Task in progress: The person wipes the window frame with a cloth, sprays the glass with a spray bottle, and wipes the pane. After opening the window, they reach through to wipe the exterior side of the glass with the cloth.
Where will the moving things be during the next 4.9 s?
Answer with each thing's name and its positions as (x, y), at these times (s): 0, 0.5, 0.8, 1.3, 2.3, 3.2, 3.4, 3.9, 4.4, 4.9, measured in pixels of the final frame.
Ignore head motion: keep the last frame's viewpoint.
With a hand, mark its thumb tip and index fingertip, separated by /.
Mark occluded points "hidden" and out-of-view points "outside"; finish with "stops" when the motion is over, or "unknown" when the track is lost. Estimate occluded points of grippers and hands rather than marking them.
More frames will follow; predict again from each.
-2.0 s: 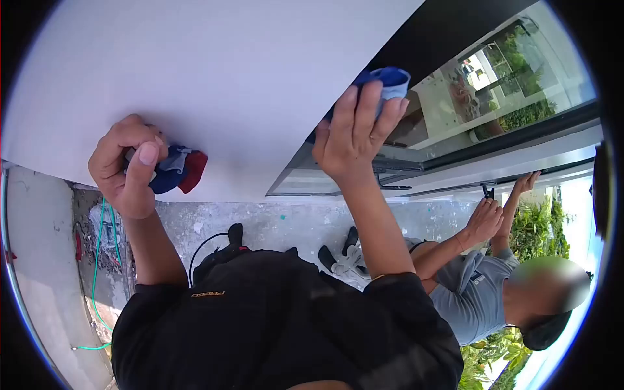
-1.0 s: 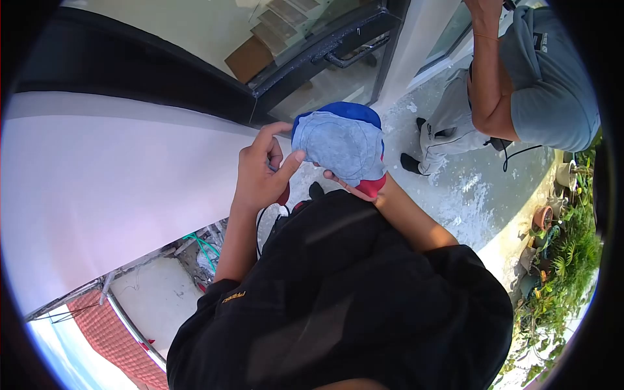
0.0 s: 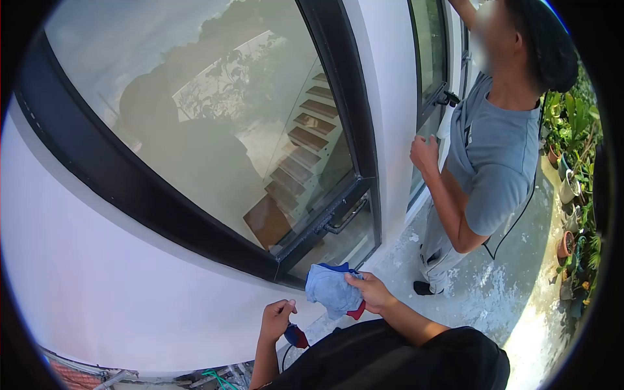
round blue, light-blue and red cloth: (334, 290) (352, 153) (305, 16) (300, 18) (230, 240) (230, 240) (274, 262) (326, 270) (217, 242) (227, 255)
crumpled blue and red cloth: (295, 335) (198, 326) (184, 324) (183, 310) (182, 315) (187, 306) (196, 313) (208, 318) (210, 336) (205, 330)
left hand: (293, 303)/(295, 313) (170, 321)/(177, 315) (162, 325)/(168, 318) (163, 326)/(167, 317) (178, 315)/(174, 311) (180, 319)/(177, 313) (182, 324)/(179, 320) (194, 318)/(184, 306) (208, 329)/(202, 317) (198, 338)/(190, 326)
right hand: (348, 270)/(337, 272) (349, 158)/(349, 142) (301, 17)/outside (295, 20)/outside (231, 252)/(218, 235) (231, 247)/(220, 230) (277, 268)/(262, 263) (331, 270)/(326, 260) (215, 230)/(217, 221) (223, 236)/(226, 231)

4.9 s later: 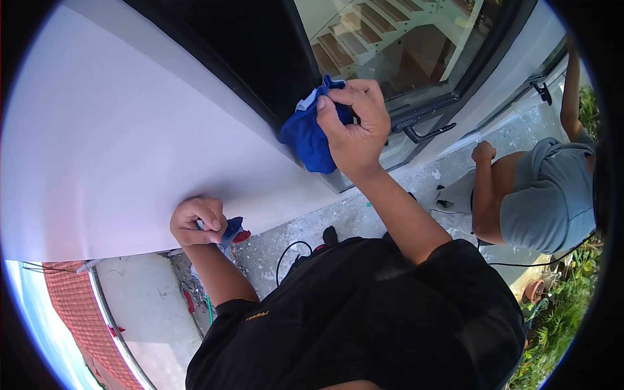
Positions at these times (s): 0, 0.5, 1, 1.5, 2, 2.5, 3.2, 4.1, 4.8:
round blue, light-blue and red cloth: (314, 129) (356, 187) (443, 231) (415, 228) (426, 124) (413, 146) (380, 159) (367, 215) (330, 216)
crumpled blue and red cloth: (232, 232) (237, 239) (346, 254) (354, 269) (338, 177) (301, 201) (316, 203) (356, 230) (326, 202)
left hand: (218, 242)/(212, 226) (219, 238)/(208, 216) (366, 221)/(363, 220) (356, 231)/(355, 234) (333, 179)/(321, 174) (290, 211)/(295, 208) (302, 204)/(305, 197) (360, 205)/(361, 205) (322, 221)/(331, 219)
right hand: (317, 98)/(326, 91) (356, 160)/(358, 160) (453, 215)/(445, 213) (425, 209)/(414, 210) (422, 130)/(431, 123) (393, 146)/(409, 137) (369, 161)/(376, 151) (367, 206)/(365, 203) (384, 203)/(385, 200)

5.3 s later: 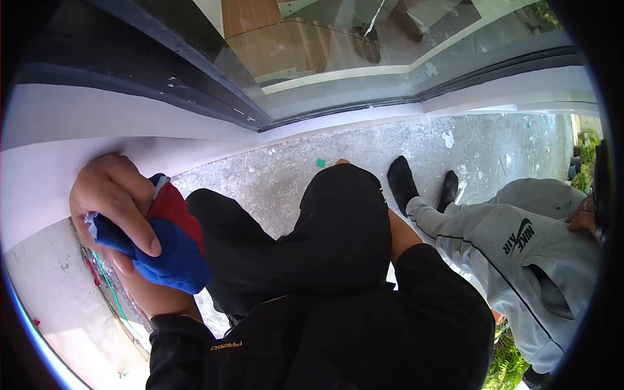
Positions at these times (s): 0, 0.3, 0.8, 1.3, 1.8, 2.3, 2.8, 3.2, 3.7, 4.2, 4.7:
round blue, light-blue and red cloth: (164, 249) (162, 233) (159, 225) (149, 224) (147, 224) (169, 229) (279, 271) (379, 316) (386, 312) (402, 351) (273, 315)
crumpled blue and red cloth: (159, 183) hidden hidden hidden hidden hidden hidden hidden hidden (418, 361) (236, 281)
small metal scraper blade: hidden (398, 132) (407, 145) (394, 192) (414, 188) (438, 183) (486, 148) (491, 144) (488, 143) (478, 143) (450, 120)
left hand: (122, 276)/(146, 257) (97, 250)/(123, 214) (99, 231)/(117, 202) (100, 228)/(112, 205) (92, 227)/(107, 205) (120, 250)/(138, 218) (272, 273)/(268, 251) (408, 305)/(433, 281) (411, 307)/(430, 284) outside (264, 287)/(125, 229)
right hand: (335, 163)/(340, 162) (401, 134)/(397, 136) (412, 147)/(405, 146) (398, 189)/(391, 191) (420, 206)/(416, 203) (444, 177)/(439, 178) (486, 149)/(486, 144) (489, 146)/(489, 142) (485, 146)/(485, 142) (476, 145)/(475, 140) (453, 120)/(446, 117)

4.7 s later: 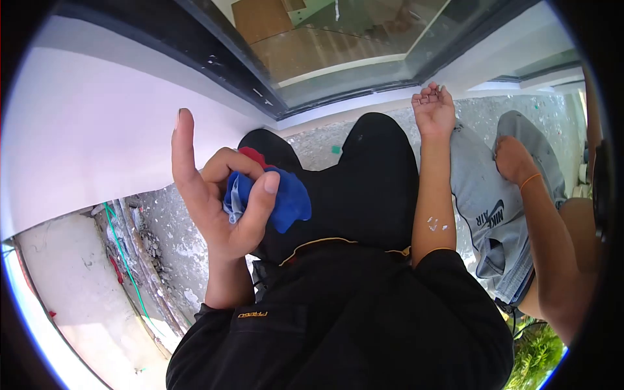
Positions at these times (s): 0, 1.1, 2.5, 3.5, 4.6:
round blue, light-blue and red cloth: (278, 200) (256, 180) hidden hidden (360, 158)
crumpled blue and red cloth: (250, 160) hidden (318, 222) (378, 220) (177, 92)
small metal scraper blade: (440, 88) (446, 92) (426, 87) (388, 73) (475, 165)
left hand: (272, 171)/(176, 115) (224, 154)/(218, 141) (322, 217)/(322, 202) (381, 230)/(374, 229) (172, 115)/(150, 72)
right hand: (442, 88)/(436, 86) (448, 92)/(442, 91) (427, 90)/(421, 88) (387, 76)/(383, 75) (472, 168)/(474, 167)

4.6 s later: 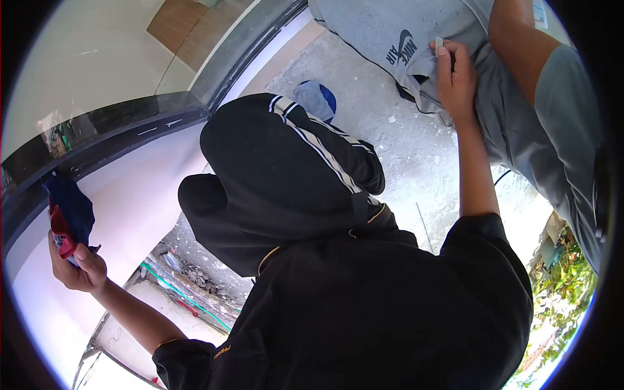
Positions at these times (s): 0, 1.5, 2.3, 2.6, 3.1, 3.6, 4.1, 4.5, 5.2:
crumpled blue and red cloth: (70, 219) (344, 100) (364, 126) (283, 129) (338, 149) (363, 129) (297, 136) (309, 132) (341, 150)
small metal scraper blade: (439, 45) hidden hidden hidden hidden hidden (409, 39) stops
left hand: (74, 244)/(52, 221) (359, 96)/(347, 97) (358, 122)/(366, 124) (292, 126)/(285, 132) (340, 148)/(335, 143) (356, 129)/(345, 128) (303, 135)/(291, 136) (311, 132)/(303, 126) (348, 146)/(338, 146)
right hand: (436, 50)/(439, 47) (408, 34)/(412, 35) (412, 42)/(415, 41) (411, 40)/(413, 40) (408, 41)/(411, 42) stops

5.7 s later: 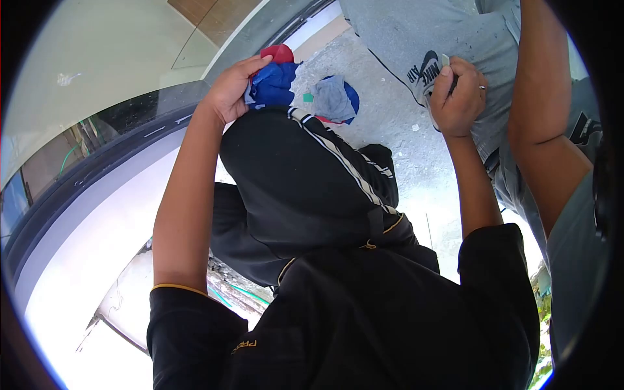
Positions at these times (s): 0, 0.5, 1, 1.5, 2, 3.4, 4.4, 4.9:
crumpled blue and red cloth: (272, 78) (206, 151) (174, 200) (200, 183) (200, 185) (204, 181) stops
small metal scraper blade: (445, 61) (445, 60) (367, 18) (109, 64) (95, 74) (33, 113) (80, 80) (70, 84)
left hand: (268, 54)/(281, 63) (179, 159)/(193, 136) (159, 197)/(151, 179) (193, 175)/(182, 161) (190, 176)/(182, 164) (195, 174)/(188, 160) stops
right hand: (446, 67)/(450, 64) (446, 64)/(451, 60) (376, 26)/(377, 23) (111, 70)/(118, 57) (94, 80)/(106, 70) (32, 121)/(44, 108) (80, 88)/(94, 79) (70, 89)/(83, 82)

